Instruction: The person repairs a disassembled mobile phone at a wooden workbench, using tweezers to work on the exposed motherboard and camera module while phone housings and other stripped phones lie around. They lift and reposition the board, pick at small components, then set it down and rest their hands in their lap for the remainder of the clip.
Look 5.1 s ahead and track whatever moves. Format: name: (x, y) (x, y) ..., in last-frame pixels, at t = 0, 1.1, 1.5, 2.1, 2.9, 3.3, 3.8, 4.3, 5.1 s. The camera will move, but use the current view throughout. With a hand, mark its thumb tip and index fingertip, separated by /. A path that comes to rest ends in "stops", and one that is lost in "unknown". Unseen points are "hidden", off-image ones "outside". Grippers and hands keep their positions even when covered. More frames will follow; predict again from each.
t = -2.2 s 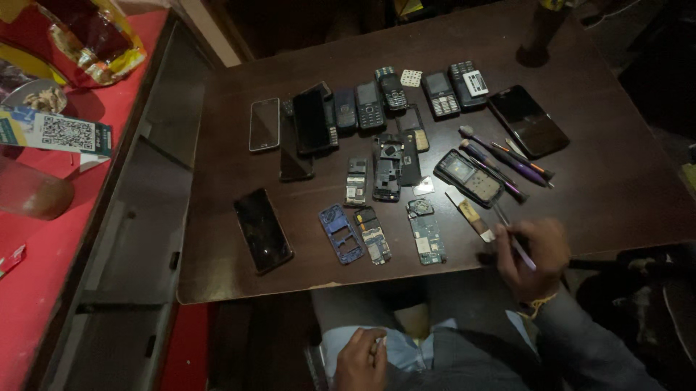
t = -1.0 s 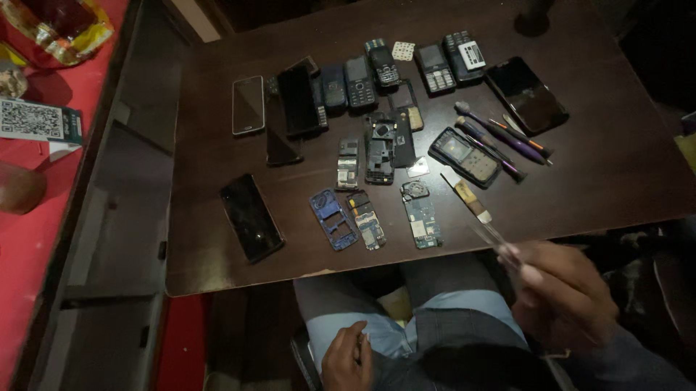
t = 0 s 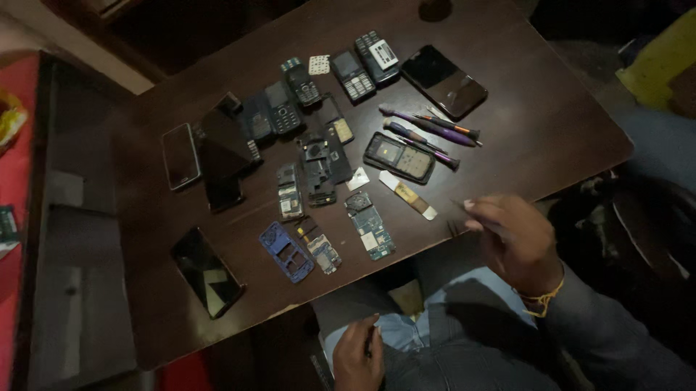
metal tweezers: (486, 223) (487, 234) (490, 232) (498, 282) (455, 238) (461, 188) (469, 204) (522, 269) (520, 293)
left hand: (374, 329)/(374, 318) (387, 328)/(386, 321) (386, 330)/(385, 326) (373, 335)/(372, 327) (365, 342)/(365, 334) (371, 338)/(373, 331) (377, 333)/(379, 327) (380, 329)/(380, 323) (383, 328)/(383, 322)
right hand: (471, 220)/(471, 207) (475, 219)/(477, 219) (474, 210)/(481, 214) (474, 274)/(484, 262) (443, 237)/(448, 234) (447, 186)/(458, 187) (455, 204)/(465, 203) (527, 276)/(501, 261) (518, 301)/(497, 275)

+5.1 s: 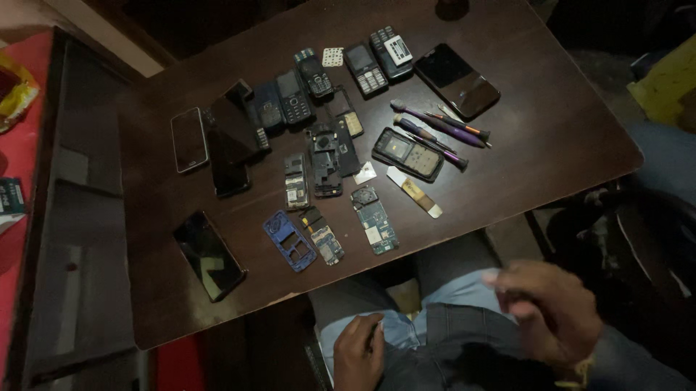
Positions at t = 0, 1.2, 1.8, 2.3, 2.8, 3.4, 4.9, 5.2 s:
metal tweezers: (520, 295) (515, 229) (397, 323) (395, 325) (459, 227) (455, 198) (383, 328) (388, 325)
left hand: (379, 324)/(380, 318) (380, 324)/(381, 319) (390, 338)/(384, 309) (390, 333)/(388, 329) (388, 330)/(386, 333) (388, 330)/(384, 334) (387, 335)/(379, 316) (392, 331)/(387, 330)
right hand: (518, 303)/(497, 276) (519, 244)/(530, 231) (419, 335)/(410, 325) (412, 332)/(401, 318) (459, 227)/(456, 212) (459, 204)/(459, 192) (401, 339)/(395, 330) (408, 330)/(396, 315)

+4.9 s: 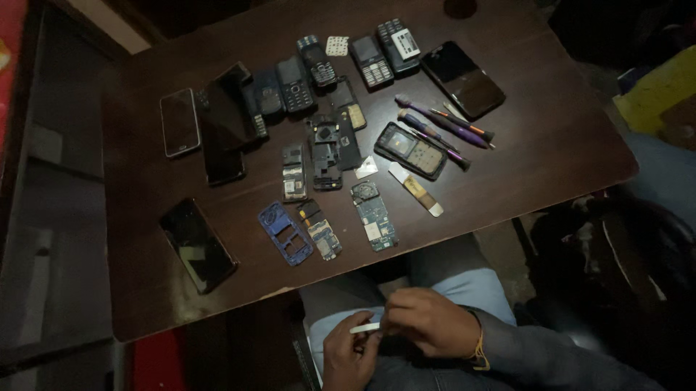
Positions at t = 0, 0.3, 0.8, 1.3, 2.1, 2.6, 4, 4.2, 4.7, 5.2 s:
metal tweezers: (376, 326) (381, 322) (465, 202) (450, 174) (456, 179) (462, 183) (462, 183) (462, 183) (463, 181) (439, 292)
left hand: (377, 332)/(370, 313) (382, 328)/(378, 327) (381, 325)/(379, 325) (379, 323)/(378, 321) (378, 320)/(378, 321) (377, 341)/(362, 290) (383, 325)/(379, 318) (387, 326)/(382, 322) (392, 330)/(387, 325) (391, 330)/(383, 306)
right hand: (393, 337)/(388, 327) (401, 328)/(390, 313) (479, 211)/(473, 201) (452, 170)/(446, 162) (460, 191)/(460, 183) (387, 333)/(389, 311) (412, 248)/(423, 248) (419, 250)/(428, 249) (471, 196)/(477, 185) (426, 298)/(424, 292)

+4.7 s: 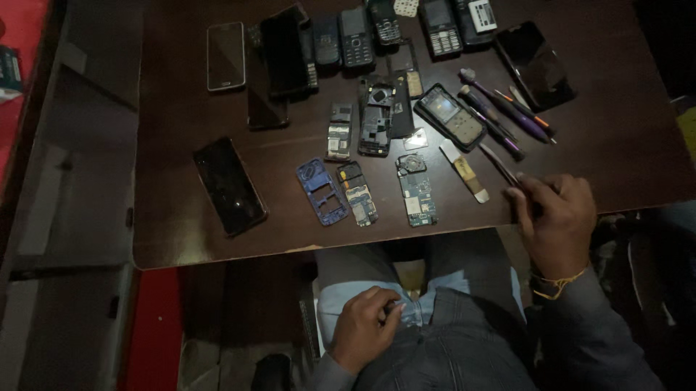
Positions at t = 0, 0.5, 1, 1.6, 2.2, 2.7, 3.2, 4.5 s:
metal tweezers: (508, 174) (459, 279) (418, 296) (514, 259) (411, 286) (431, 290) (450, 286) (457, 292)
left hand: (401, 307)/(396, 302) (402, 307)/(396, 283) (394, 303)/(392, 300) (393, 311)/(390, 308) (368, 303)/(361, 292) (469, 197)/(450, 165) (468, 184)/(443, 149) (385, 295)/(387, 285)
right hand: (513, 190)/(522, 180) (444, 283)/(442, 277) (405, 304)/(404, 296) (499, 272)/(502, 258) (407, 301)/(409, 283) (423, 299)/(433, 297) (436, 292)/(442, 292) (446, 294)/(447, 290)

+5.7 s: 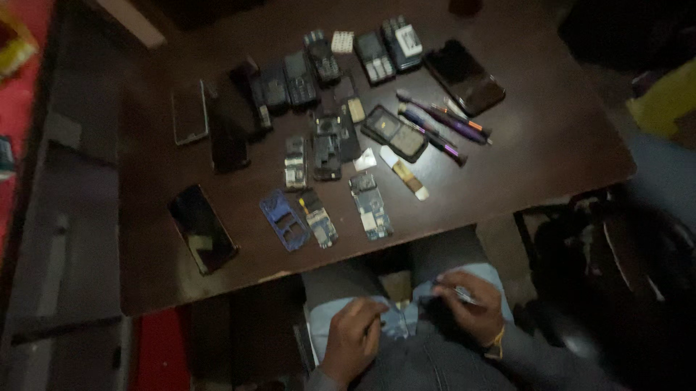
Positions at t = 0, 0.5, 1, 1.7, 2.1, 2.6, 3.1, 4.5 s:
metal tweezers: (459, 293) (472, 270) (439, 302) (468, 281) (467, 269) (447, 299) (445, 291) hidden
left hand: (376, 316)/(382, 310) (378, 316)/(385, 313) (375, 313)/(384, 307) (391, 316)/(389, 310) (391, 317)/(388, 309) (393, 318)/(388, 314) (381, 320)/(390, 311) (397, 321)/(369, 314)
right hand: (439, 288)/(442, 282) (460, 264)/(464, 251) (426, 297)/(420, 284) (454, 270)/(453, 251) (452, 257)/(457, 242) (436, 298)/(435, 284) (434, 291)/(427, 268) (455, 312)/(458, 288)

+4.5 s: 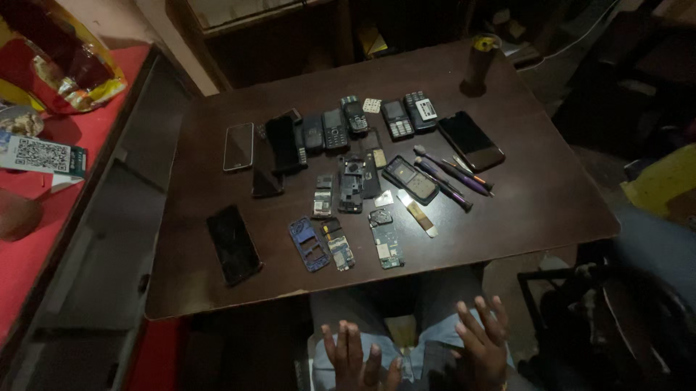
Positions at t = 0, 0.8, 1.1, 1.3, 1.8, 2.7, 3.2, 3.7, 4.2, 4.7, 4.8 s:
metal tweezers: hidden (445, 347) (431, 314) (415, 274) (449, 228) (447, 287) (447, 289) (448, 287) (484, 162) (406, 250) (409, 253)
left hand: (401, 359)/(376, 342) (378, 340)/(387, 340) (385, 344)/(391, 337) (389, 345)/(392, 337) (390, 350)/(393, 344) (396, 353)/(404, 351) outside/(480, 387) outside (401, 379)/(400, 356) (398, 375)/(396, 359) (395, 374)/(394, 355)
right hand: (459, 348)/(463, 325) (437, 344)/(428, 324) (411, 304)/(409, 293) (387, 277)/(402, 256) (429, 209)/(429, 186) (440, 289)/(435, 280) (438, 295)/(433, 284) (442, 294)/(435, 282) (464, 165)/(454, 146) (388, 257)/(397, 237) (391, 259)/(399, 240)

